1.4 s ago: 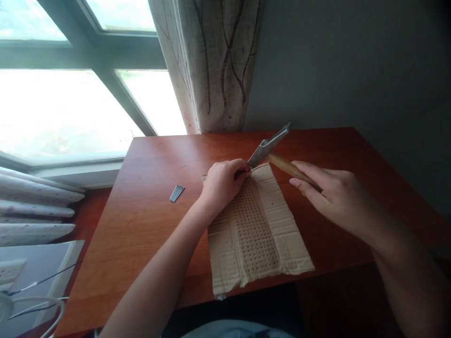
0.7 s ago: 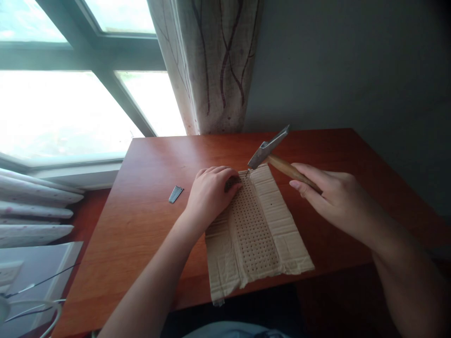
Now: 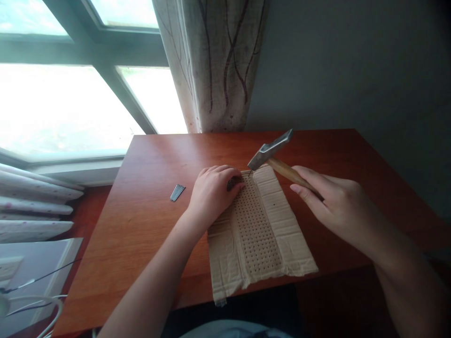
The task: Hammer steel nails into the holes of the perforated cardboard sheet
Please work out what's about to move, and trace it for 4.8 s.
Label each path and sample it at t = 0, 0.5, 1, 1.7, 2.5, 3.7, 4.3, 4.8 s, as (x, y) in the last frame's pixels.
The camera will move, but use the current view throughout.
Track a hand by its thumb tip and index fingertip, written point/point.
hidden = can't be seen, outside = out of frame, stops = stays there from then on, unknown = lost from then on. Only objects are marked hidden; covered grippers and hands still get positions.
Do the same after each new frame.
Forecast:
wooden-handled hammer: (287, 171) (284, 171) (284, 170) (296, 162) (338, 141) (347, 143) (350, 143) (353, 144)
steel nail: hidden hidden hidden hidden hidden (182, 190) (184, 193) (211, 166)
left hand: (242, 184)/(242, 179) (242, 184)/(242, 180) (242, 184)/(243, 180) (242, 185)/(242, 180) (242, 184)/(242, 176) (184, 192)/(182, 192) (185, 195)/(181, 201) (214, 175)/(209, 170)
right hand: (295, 187)/(287, 174) (295, 187)/(285, 173) (292, 186)/(282, 172) (297, 178)/(292, 168) (311, 150)/(307, 168) (322, 149)/(319, 170) (323, 150)/(321, 172) (327, 149)/(323, 172)

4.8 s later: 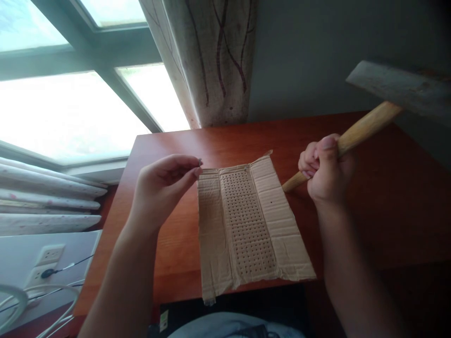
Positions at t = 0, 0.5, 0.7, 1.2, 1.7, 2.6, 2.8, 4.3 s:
wooden-handled hammer: (362, 129) (366, 128) (364, 128) (364, 129) (326, 143) (278, 161) stops
steel nail: (199, 163) (234, 163) (236, 164) (241, 167) stops
left hand: (202, 173)/(198, 167) (238, 167)/(236, 167) (237, 167)/(238, 168) (237, 169)/(240, 169) stops

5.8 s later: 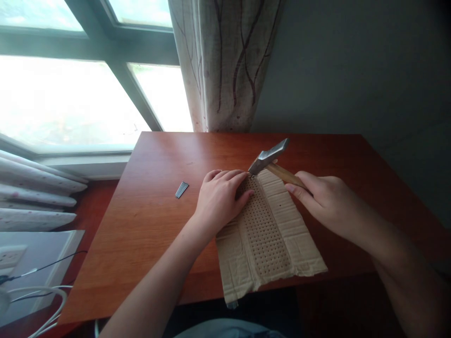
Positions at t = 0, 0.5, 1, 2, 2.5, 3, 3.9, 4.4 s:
wooden-handled hammer: (283, 174) (293, 170) (284, 172) (286, 170) (283, 173) (335, 145) (355, 149) (353, 152)
left hand: (252, 191)/(250, 177) (251, 192)/(250, 176) (252, 192)/(250, 176) (252, 192)/(250, 176) (252, 192)/(250, 176) (249, 187)/(248, 170) (181, 164)/(177, 161) (180, 186)/(178, 187)
right hand: (289, 186)/(307, 198) (294, 184)/(313, 198) (289, 185)/(306, 196) (286, 182)/(302, 194) (284, 185)/(301, 196) (312, 151)/(317, 168) (321, 153)/(314, 165) (326, 153)/(318, 175)

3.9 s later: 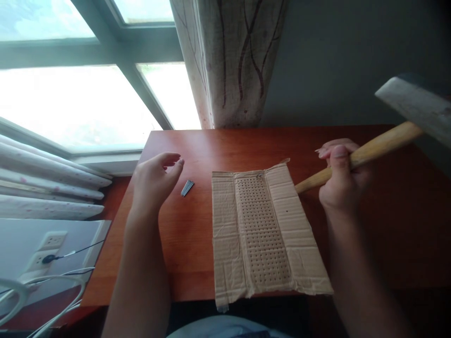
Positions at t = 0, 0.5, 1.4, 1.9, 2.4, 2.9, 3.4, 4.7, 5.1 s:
wooden-handled hammer: (382, 145) (380, 149) (384, 148) (388, 147) (387, 149) (384, 150) (318, 154) (295, 173) (300, 172)
steel nail: hidden hidden (180, 167) (250, 171) (251, 170) (255, 173) stops
left hand: (183, 163)/(181, 160) (185, 184)/(183, 185) (185, 173)/(182, 169) (252, 173)/(252, 174) (250, 173)/(252, 175) (251, 174)/(253, 175) (251, 176)/(254, 177) (250, 177)/(254, 175) (250, 193)/(252, 177)
right hand: (336, 149)/(327, 164) (342, 150)/(332, 176) (346, 148)/(336, 175) (349, 147)/(338, 174) (346, 148)/(336, 174) (344, 149)/(335, 175) (305, 175)/(314, 179) (301, 188)/(324, 203) (305, 187)/(329, 204)

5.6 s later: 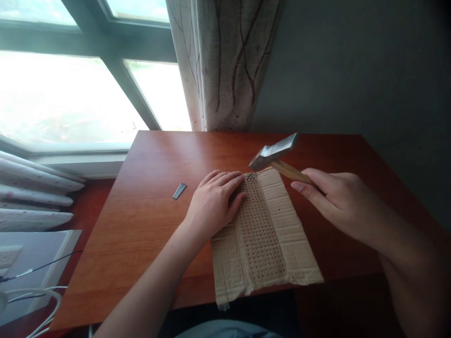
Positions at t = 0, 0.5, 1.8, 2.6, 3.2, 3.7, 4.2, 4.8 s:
wooden-handled hammer: (288, 170) (288, 173) (276, 176) (315, 161) (353, 146) (351, 146) (353, 148) (355, 149)
left hand: (245, 193)/(247, 179) (245, 193)/(248, 179) (244, 192)/(249, 180) (244, 191)/(247, 179) (183, 170)/(183, 168) (181, 187)/(176, 191) (180, 188)/(177, 191) (183, 187)/(181, 189)
right hand: (292, 186)/(313, 200) (294, 188)/(316, 202) (282, 186)/(297, 200) unknown

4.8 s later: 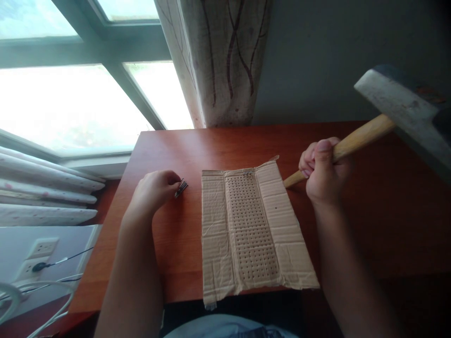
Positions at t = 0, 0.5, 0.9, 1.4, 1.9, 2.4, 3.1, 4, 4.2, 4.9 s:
wooden-handled hammer: (359, 138) (359, 137) (364, 137) (362, 140) (362, 140) (362, 141) (303, 144) (280, 165) (273, 168) (286, 163)
steel nail: (180, 184) (203, 155) (237, 167) (239, 169) (238, 169) (239, 169) stops
left hand: (181, 185)/(180, 187) (209, 162)/(202, 159) (237, 171)/(238, 171) (236, 173)/(238, 173) (238, 172)/(239, 172) (237, 173)/(238, 173) (238, 174)/(240, 173) (238, 173)/(241, 173) (238, 174)/(241, 174) (233, 181)/(241, 172)
right hand: (324, 142)/(321, 165) (325, 141)/(321, 163) (329, 141)/(324, 164) (325, 143)/(322, 167) (325, 143)/(321, 166) (323, 143)/(322, 165) (295, 159)/(302, 170) (286, 180)/(314, 196) (280, 181)/(305, 196) (290, 177)/(315, 196)

